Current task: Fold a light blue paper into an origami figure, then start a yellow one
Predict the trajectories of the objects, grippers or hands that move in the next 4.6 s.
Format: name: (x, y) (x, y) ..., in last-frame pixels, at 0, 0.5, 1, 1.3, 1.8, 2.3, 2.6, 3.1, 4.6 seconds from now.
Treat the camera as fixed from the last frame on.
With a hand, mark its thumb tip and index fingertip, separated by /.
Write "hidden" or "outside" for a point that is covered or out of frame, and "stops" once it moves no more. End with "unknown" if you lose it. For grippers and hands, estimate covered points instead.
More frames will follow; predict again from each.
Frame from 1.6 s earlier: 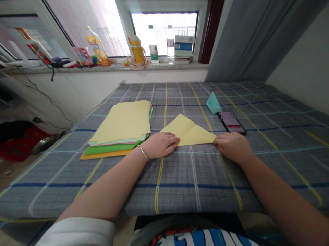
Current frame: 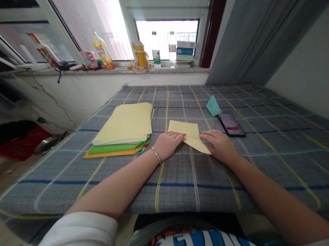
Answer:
folded yellow origami paper: (188, 134) (195, 134) (183, 118) (186, 123) (190, 129) (189, 137) (189, 138) (188, 139) (183, 137)
left hand: (182, 141)/(185, 139) (177, 134)/(178, 133) (174, 127)/(173, 123) (179, 129)/(178, 125) (175, 130)/(166, 121) (176, 138)/(178, 129) (184, 148)/(186, 137) (183, 148)/(185, 137) (187, 153)/(183, 131)
right hand: (206, 145)/(199, 136) (207, 139)/(204, 130) (207, 134)/(207, 125) (201, 131)/(197, 130) (202, 132)/(203, 125) (199, 139)/(199, 129) (201, 140)/(200, 128) (208, 144)/(199, 143) (188, 133)/(190, 136)

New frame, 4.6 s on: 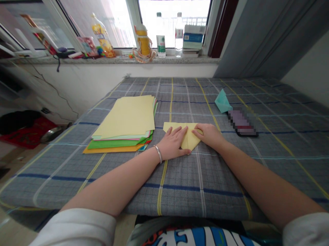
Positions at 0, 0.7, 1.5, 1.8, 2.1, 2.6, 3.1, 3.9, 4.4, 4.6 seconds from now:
left hand: (191, 152)/(188, 128) (191, 150)/(189, 130) (187, 153)/(186, 129) (186, 146)/(186, 129) (189, 146)/(186, 129) (192, 153)/(186, 128) stops
right hand: (193, 131)/(195, 133) (193, 131)/(196, 133) (193, 131)/(196, 132) (193, 130)/(195, 132) (192, 130)/(195, 132) (192, 131)/(195, 132) (192, 131)/(195, 132) (194, 147)/(192, 149) (200, 151)/(192, 152) (202, 148)/(195, 149)

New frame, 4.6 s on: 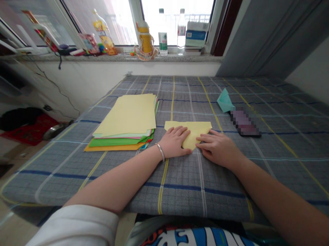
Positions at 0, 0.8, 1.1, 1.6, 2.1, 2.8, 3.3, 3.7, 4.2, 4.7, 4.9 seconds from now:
folded yellow origami paper: (190, 133) (191, 133) (191, 134) (189, 134) (190, 132) (194, 130) (194, 130) (193, 130) (194, 128) (193, 119) (196, 118)
left hand: (192, 152)/(190, 132) (192, 152)/(190, 131) (191, 152)/(190, 131) (186, 155)/(188, 131) (189, 156)/(194, 140) (195, 142)/(190, 142) (195, 145)/(191, 145) (191, 142)/(189, 143) (186, 136)/(186, 137) (183, 130)/(181, 133) (184, 130)/(182, 132)
right hand: (203, 148)/(196, 149) (209, 136)/(209, 136) (211, 135)/(212, 137) (203, 139)/(207, 132) (195, 147)/(192, 144) (199, 140)/(196, 142) (199, 142)/(196, 146) (203, 139)/(200, 142) (214, 133)/(210, 134) (222, 129)/(218, 128) (225, 127)/(222, 127)

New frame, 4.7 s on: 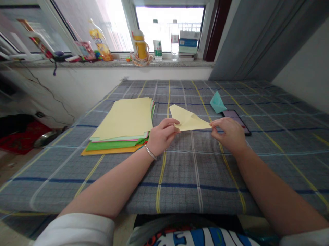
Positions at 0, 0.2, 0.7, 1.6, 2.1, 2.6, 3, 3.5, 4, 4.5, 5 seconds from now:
folded yellow origami paper: (188, 120) (191, 120) (190, 124) (188, 127) (188, 129) (187, 130) (187, 129) (190, 132) (194, 133) (190, 147) (187, 139)
left hand: (178, 131)/(177, 133) (179, 131)/(178, 133) (181, 132)/(180, 134) (187, 138)/(184, 138) (185, 141)/(179, 139) (185, 143)/(178, 140) (185, 143)/(180, 140) (179, 140)/(176, 140) (170, 130)/(169, 133) (172, 131)/(177, 127) (187, 147)/(190, 134)
right hand: (215, 129)/(212, 128) (218, 127)/(215, 126) (201, 133)/(198, 131) (195, 137)/(194, 140) (196, 138)/(194, 140) (196, 139)/(194, 141) (195, 140)/(194, 142) (204, 132)/(202, 129) (207, 134)/(202, 122) (199, 138)/(188, 133) (198, 138)/(190, 128)

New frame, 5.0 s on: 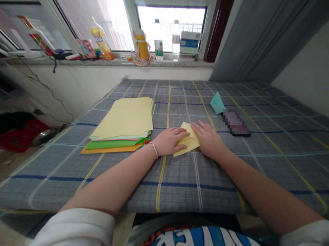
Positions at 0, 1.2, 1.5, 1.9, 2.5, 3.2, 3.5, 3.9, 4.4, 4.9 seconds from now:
left hand: (187, 147)/(190, 134) (185, 150)/(187, 138) (185, 153)/(188, 138) (186, 154)/(188, 138) (187, 147)/(187, 144) (182, 143)/(183, 143) (181, 145)/(184, 145) (180, 139)/(172, 142) (178, 135)/(175, 135) (177, 135)/(176, 135)
right hand: (198, 138)/(190, 128) (197, 149)/(192, 138) (196, 149)/(192, 139) (197, 150)/(192, 143) (199, 147)/(190, 143) (197, 144)/(192, 144) (197, 147)/(193, 149) (201, 138)/(201, 140) (198, 134)/(199, 135) (197, 134)/(199, 135)

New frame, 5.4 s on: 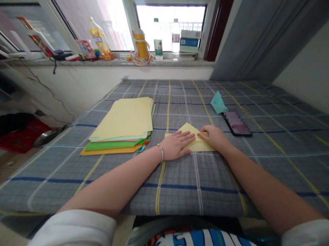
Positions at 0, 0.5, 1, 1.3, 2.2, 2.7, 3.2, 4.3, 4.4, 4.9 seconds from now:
right hand: (199, 133)/(202, 135) (211, 138)/(215, 140) (212, 141)/(215, 142) (213, 142)/(218, 144) (201, 133)/(201, 129) (205, 131)/(200, 130) (199, 143)/(195, 145) (209, 143)/(207, 147) (211, 142)/(209, 147) (221, 142)/(218, 145)

